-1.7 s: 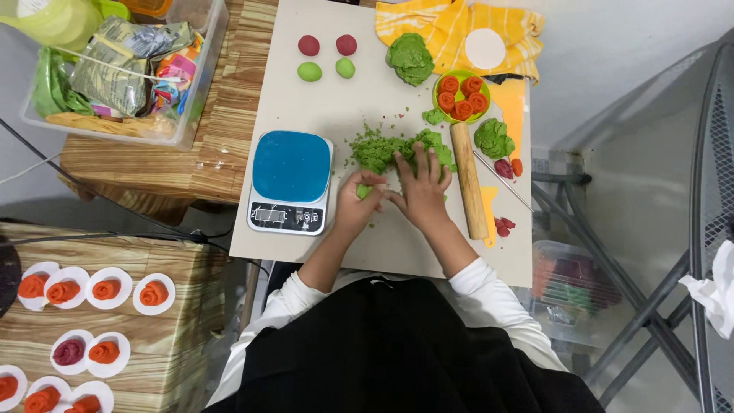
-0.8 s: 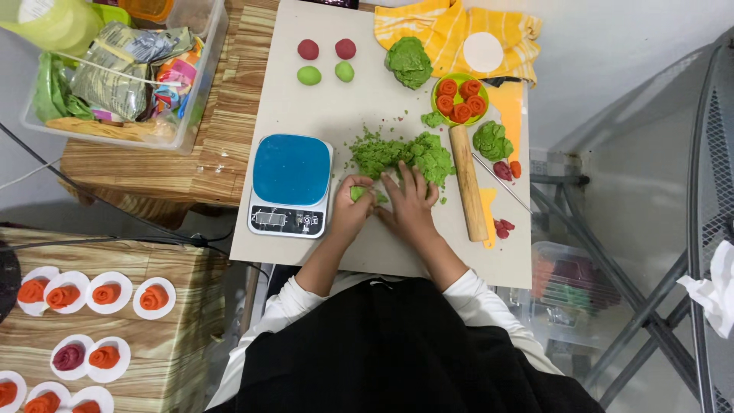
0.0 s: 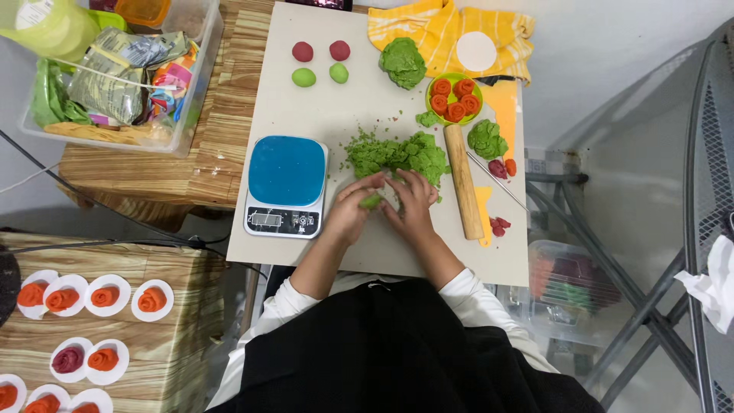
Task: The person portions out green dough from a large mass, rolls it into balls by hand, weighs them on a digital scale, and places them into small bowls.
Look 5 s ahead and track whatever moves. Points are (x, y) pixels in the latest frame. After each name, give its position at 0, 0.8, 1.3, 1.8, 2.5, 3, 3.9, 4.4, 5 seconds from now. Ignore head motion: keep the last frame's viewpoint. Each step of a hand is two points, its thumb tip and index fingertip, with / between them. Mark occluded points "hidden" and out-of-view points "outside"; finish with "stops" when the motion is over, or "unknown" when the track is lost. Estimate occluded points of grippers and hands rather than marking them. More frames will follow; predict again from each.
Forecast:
green dough ball: (370, 201) (370, 202) (315, 171) (286, 171) stops
left hand: (371, 187)/(379, 174) (359, 187)/(371, 180) (328, 169)/(315, 161) (282, 158)/(275, 156) (217, 168)/(235, 185) (324, 200)/(323, 198) (371, 206)/(370, 190) (365, 208)/(367, 197) (364, 207)/(363, 198)
right hand: (381, 201)/(386, 179) (370, 217)/(372, 192) (388, 197)/(391, 179) (385, 196)/(382, 184) (383, 196)/(380, 186) (371, 202)/(373, 186) (378, 203)/(377, 195) (400, 190)/(399, 182) (374, 203)/(369, 193)

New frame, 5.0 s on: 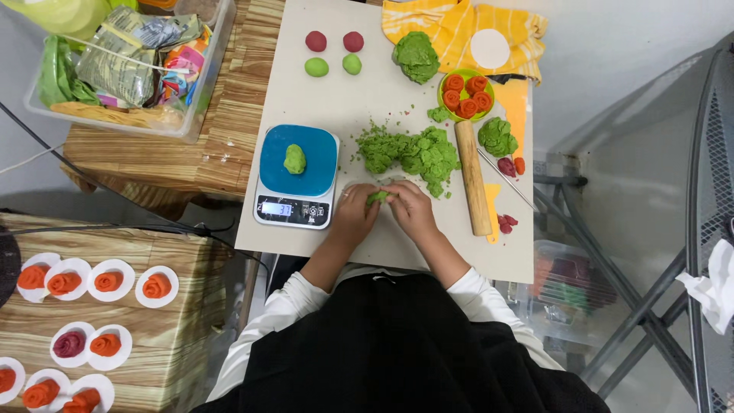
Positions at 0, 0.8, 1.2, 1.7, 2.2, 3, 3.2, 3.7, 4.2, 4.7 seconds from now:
tiny green dough bit: hidden (412, 170) (413, 168) (416, 166) (418, 165) (327, 168) (309, 169) (307, 171) (307, 171) (313, 173)
left hand: (377, 199)/(377, 190) (378, 201)/(380, 194) (378, 200)/(384, 192) (386, 204)/(383, 188) (272, 182)/(269, 172) (233, 188)/(245, 178) stops
right hand: (387, 195)/(383, 185) (420, 169)/(413, 162) (421, 163)/(424, 161) (423, 165)/(416, 164) (420, 165)/(416, 155) (315, 161)/(306, 157) (311, 164)/(303, 157) (330, 167)/(325, 163) (334, 170)/(331, 161) (312, 175)/(315, 165)

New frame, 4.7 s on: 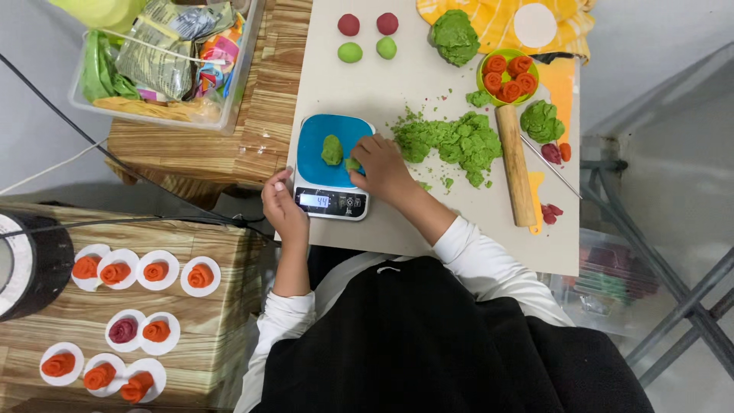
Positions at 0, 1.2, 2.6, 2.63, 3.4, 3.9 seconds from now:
small green dough piece: (424, 186) (424, 186) (400, 197) (405, 196) hidden hidden
tiny green dough bit: (352, 165) hidden (339, 177) stops
left hand: (275, 185)/(288, 175) (322, 204)/(319, 198) (298, 200)/(306, 204) (296, 199)/(304, 203) (278, 188)/(290, 191) (285, 187)/(290, 191)
right hand: (350, 167)/(353, 157) (338, 192)/(343, 188) (393, 199)/(393, 188) (398, 196)/(396, 186) (424, 176)/(423, 172) (425, 177)/(425, 175)

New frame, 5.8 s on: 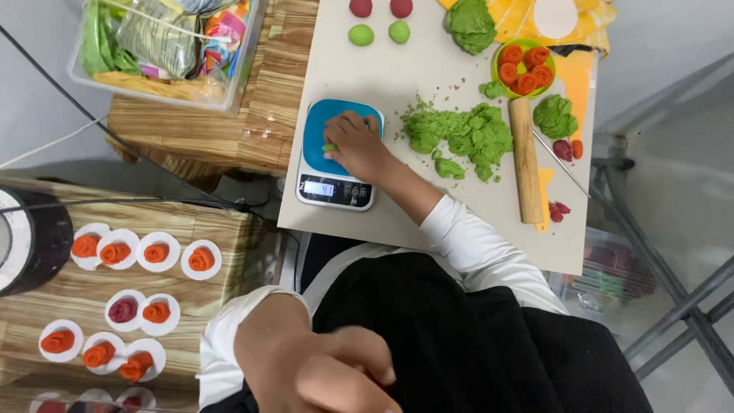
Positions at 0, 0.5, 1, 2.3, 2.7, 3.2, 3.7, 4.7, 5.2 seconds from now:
green dough ball: (330, 147) (331, 146) (399, 165) (427, 196) (428, 190) (423, 193) (434, 189) (381, 197) (392, 195)
left hand: outside outside outside (429, 198)/(435, 183) (424, 197)/(428, 178) (418, 195)/(426, 184) (436, 201)/(428, 181) (383, 195)/(392, 193) (393, 196)/(398, 191)
right hand: (325, 154)/(334, 147) (329, 154)/(327, 150) (395, 166)/(393, 165) (431, 202)/(430, 178) (428, 201)/(434, 184) (423, 198)/(432, 194) (443, 190)/(443, 186) (429, 162)/(439, 127) (452, 152)/(457, 144)

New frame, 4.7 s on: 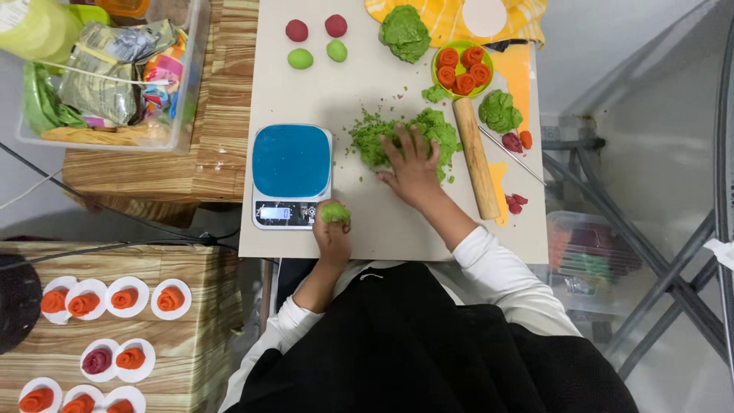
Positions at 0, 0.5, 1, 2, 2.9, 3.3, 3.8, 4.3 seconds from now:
green dough ball: (335, 213) (345, 209) (351, 206) (355, 208) (355, 209) (356, 207) (359, 207) (364, 206)
crumbly green dough mass: (406, 141) (405, 139) (408, 138) (443, 116) (469, 120) (463, 129) (430, 140) (426, 141)
left hand: (334, 212)/(344, 208) (344, 211)/(350, 205) (349, 212)/(356, 206) (352, 212)/(359, 206) (353, 212)/(359, 206) (355, 213)/(361, 206) stops
right hand: (378, 173)/(382, 138) (396, 160)/(402, 152) (367, 157)/(364, 128) (471, 93)/(459, 88) (521, 95)/(480, 93) (489, 98)/(519, 80) (439, 136)/(439, 127) (426, 170)/(417, 115)

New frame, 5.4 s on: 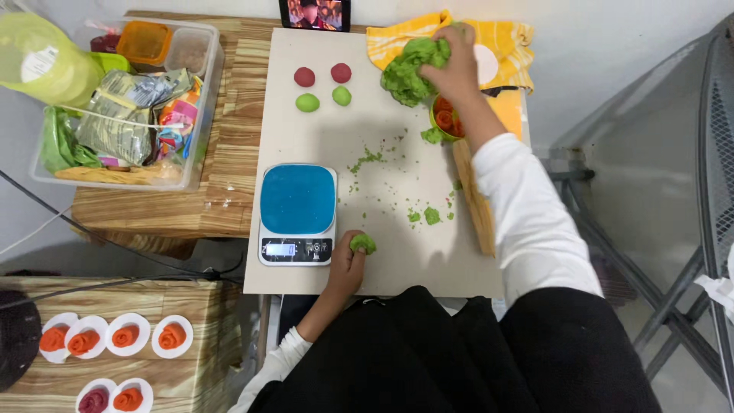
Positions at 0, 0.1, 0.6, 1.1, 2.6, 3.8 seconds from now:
green dough ball: (362, 243) (363, 243) (362, 242) (362, 245) (249, 231) (235, 207)
crumbly green dough mass: (422, 61) (415, 71) (416, 70) (425, 80) stops
digital scale with blue top: (298, 213) (298, 213) (298, 213) (298, 213) (298, 213) (290, 195)
left hand: (360, 247)/(366, 242) (361, 247)/(367, 240) (361, 247)/(366, 240) (357, 249)/(366, 242) (250, 233)/(243, 221) (238, 210)/(233, 202)
right hand: (423, 69)/(430, 41) (412, 85)/(419, 60) (413, 78)/(420, 52) (346, 181)/(330, 169) (317, 266)/(318, 225) (380, 227)/(377, 200)

